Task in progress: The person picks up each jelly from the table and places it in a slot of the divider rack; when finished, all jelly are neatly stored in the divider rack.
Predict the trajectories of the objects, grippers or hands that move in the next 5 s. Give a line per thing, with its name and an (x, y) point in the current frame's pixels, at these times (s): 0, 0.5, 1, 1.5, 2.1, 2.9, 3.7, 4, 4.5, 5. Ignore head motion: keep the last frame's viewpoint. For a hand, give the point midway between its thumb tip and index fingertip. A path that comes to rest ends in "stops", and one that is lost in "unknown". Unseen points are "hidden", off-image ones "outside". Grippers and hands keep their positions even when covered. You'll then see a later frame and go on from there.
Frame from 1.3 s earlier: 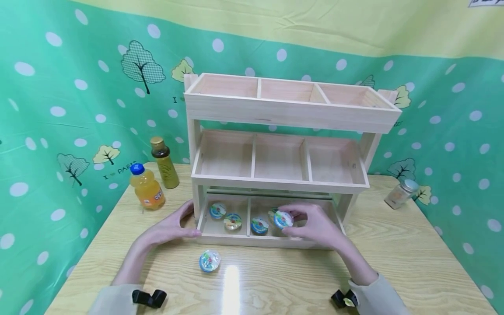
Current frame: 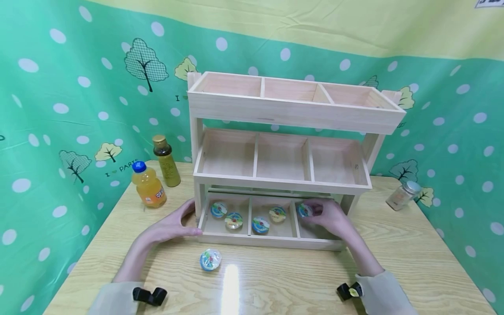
right hand: (302, 213) (299, 216) (300, 215) (296, 205) (253, 213) (201, 245) (201, 263) (202, 264) stops

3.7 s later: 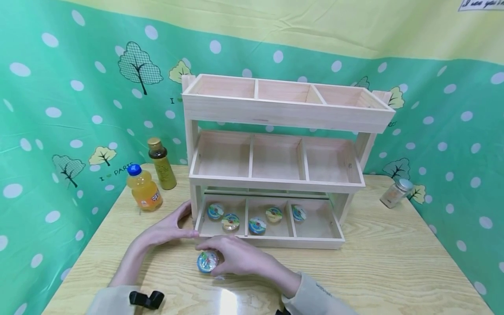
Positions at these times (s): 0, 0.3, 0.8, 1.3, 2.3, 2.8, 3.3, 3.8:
small jelly cup with blue lid: (208, 261) (208, 261) (208, 261) (209, 263) (267, 233) (305, 223) (321, 222) hidden
right hand: (198, 264) (200, 266) (201, 266) (202, 268) (260, 237) (299, 227) (316, 226) unknown

